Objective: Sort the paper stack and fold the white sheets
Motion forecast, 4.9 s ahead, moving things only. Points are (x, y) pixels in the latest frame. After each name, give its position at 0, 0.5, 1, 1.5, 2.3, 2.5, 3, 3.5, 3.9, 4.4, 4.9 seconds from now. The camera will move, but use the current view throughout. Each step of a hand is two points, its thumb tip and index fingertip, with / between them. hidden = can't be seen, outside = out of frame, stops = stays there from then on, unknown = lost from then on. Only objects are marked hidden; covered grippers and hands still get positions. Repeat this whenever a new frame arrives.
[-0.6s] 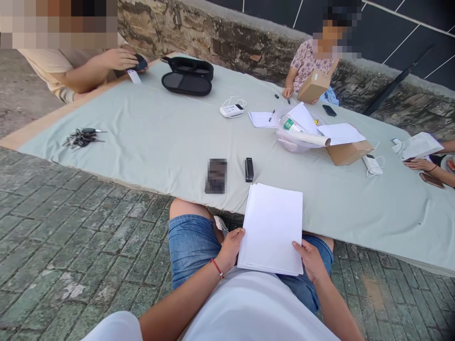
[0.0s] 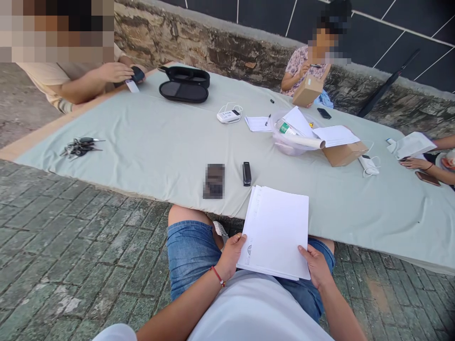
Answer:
left hand: (249, 235)/(250, 241) (246, 238)/(241, 227) (248, 235)/(250, 240) (249, 236)/(241, 240) (247, 237)/(247, 242) (247, 239)/(240, 244) (251, 243)/(243, 250) (249, 241)/(243, 238) (245, 241)/(239, 231) (246, 237)/(246, 239) (251, 240)/(251, 238)
right hand: (299, 246)/(295, 242) (300, 248)/(295, 243) (296, 245)/(291, 242) (297, 247)/(292, 243) (293, 246)/(288, 242) (293, 245)/(289, 244) (300, 247)/(296, 247) (300, 245)/(297, 243) (300, 245)/(297, 245) (298, 245)/(295, 249) (311, 244)/(311, 255)

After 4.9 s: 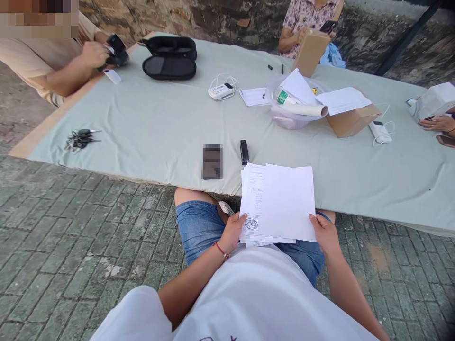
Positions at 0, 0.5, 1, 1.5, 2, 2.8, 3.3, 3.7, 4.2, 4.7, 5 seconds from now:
stack of white paper sheets: (277, 204) (269, 205) (269, 207) (274, 209) (275, 205) (274, 201) (274, 201) (276, 203) stops
left hand: (250, 214)/(251, 213) (247, 212)/(249, 214) (247, 213)/(251, 215) (250, 213)/(252, 214) (247, 209)/(251, 209) (249, 212)/(254, 210) (257, 219)/(256, 216) (258, 225)/(260, 218) (258, 227)/(259, 213) (254, 227)/(255, 213) (248, 224)/(250, 211)
right hand: (310, 216)/(310, 225) (292, 218)/(294, 227) (289, 217)/(285, 214) (298, 218)/(295, 213) (293, 213)/(291, 209) (291, 210)/(291, 205) (291, 213)/(291, 207) (299, 212)/(298, 207) (298, 214)/(298, 210) (295, 213)/(293, 209) (301, 213)/(299, 208)

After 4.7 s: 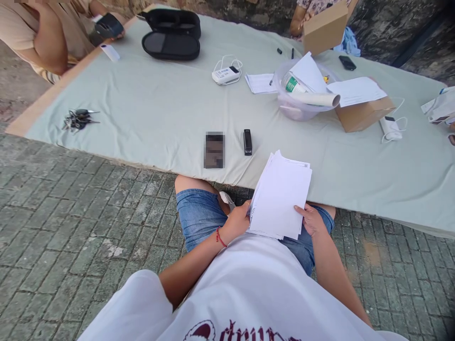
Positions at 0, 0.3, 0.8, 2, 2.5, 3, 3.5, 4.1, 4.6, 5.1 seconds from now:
stack of white paper sheets: (280, 195) (278, 196) (277, 198) (270, 196) (267, 198) (266, 195) (266, 194) (263, 192) (274, 198) (300, 168)
left hand: (254, 217)/(256, 204) (248, 214)/(251, 202) (247, 205)/(249, 202) (248, 203)/(248, 202) (247, 202)/(247, 202) (249, 202)/(249, 200) (253, 206)/(256, 204) (253, 207)/(256, 205) (260, 204)/(261, 204) (279, 164)/(282, 154)
right hand: (295, 206)/(294, 202) (302, 206)/(300, 202) (300, 204)/(299, 197) (296, 202)/(295, 202) (293, 207)/(294, 210) (294, 201)/(295, 200) (291, 200)/(288, 200) (286, 210)/(281, 212) (285, 203)/(282, 197) (313, 172)/(312, 160)

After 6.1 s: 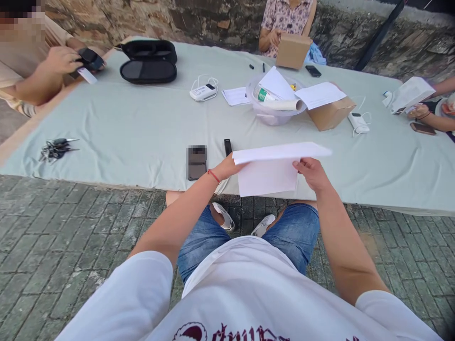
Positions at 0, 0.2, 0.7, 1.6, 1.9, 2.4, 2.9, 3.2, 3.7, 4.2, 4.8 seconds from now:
stack of white paper sheets: (274, 167) (264, 176) (261, 192) (261, 191) (258, 192) (258, 192) (257, 193) (261, 198) (263, 199) (261, 198) (258, 199)
left hand: (255, 161)/(255, 160) (251, 171)/(253, 172) (251, 202)/(253, 202) (254, 213)/(258, 213) (255, 217)/(258, 218) (254, 219)/(256, 221) (252, 223)/(253, 225) (251, 226)/(252, 231) (254, 227)/(253, 233) (234, 189)/(242, 185) (241, 187)/(243, 182)
right hand: (294, 165)/(291, 163) (288, 184)/(284, 183) (289, 203)/(284, 207) (285, 208)/(283, 208) (284, 207)/(281, 209) (274, 239)/(266, 232) (287, 224)/(283, 227) (293, 202)/(284, 207) (278, 203)/(274, 204) (281, 209)/(276, 210) (278, 207)/(272, 206)

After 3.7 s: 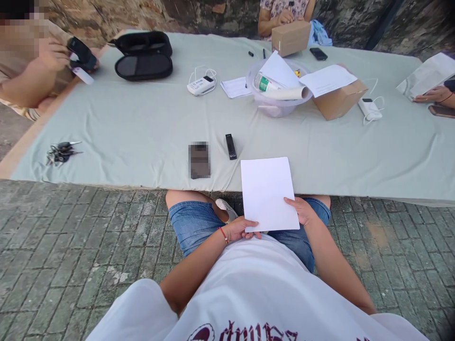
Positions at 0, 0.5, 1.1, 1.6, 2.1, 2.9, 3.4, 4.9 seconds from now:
stack of white paper sheets: (269, 194) (266, 194) (263, 195) (264, 180) (263, 182) (258, 188) (256, 189) (261, 176)
left hand: (260, 223)/(260, 229) (238, 186)/(246, 182) (246, 184)/(247, 178) (253, 163)/(252, 161) (252, 167)/(250, 165) (251, 166)/(250, 172) (244, 161)/(245, 165) (238, 158)/(240, 165)
right hand: (284, 199)/(280, 199) (288, 205)/(282, 206) (284, 202)/(278, 201) (289, 172)/(286, 167) (278, 148)/(274, 144) (245, 151)/(240, 148) (253, 150)/(251, 153) (286, 169)/(284, 171)

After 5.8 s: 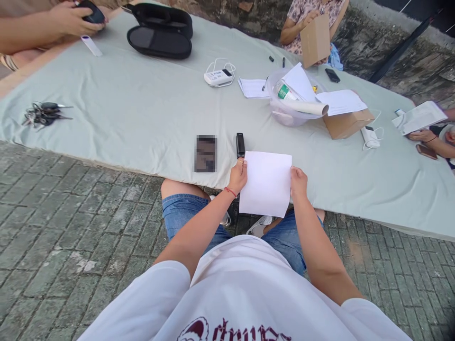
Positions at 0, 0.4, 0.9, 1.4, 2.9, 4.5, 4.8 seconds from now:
left hand: (247, 161)/(248, 165) (248, 161)/(248, 166) (248, 161)/(247, 166) (249, 161)/(249, 165) (247, 161)/(247, 166) (243, 157)/(243, 163) (240, 155)/(242, 161)

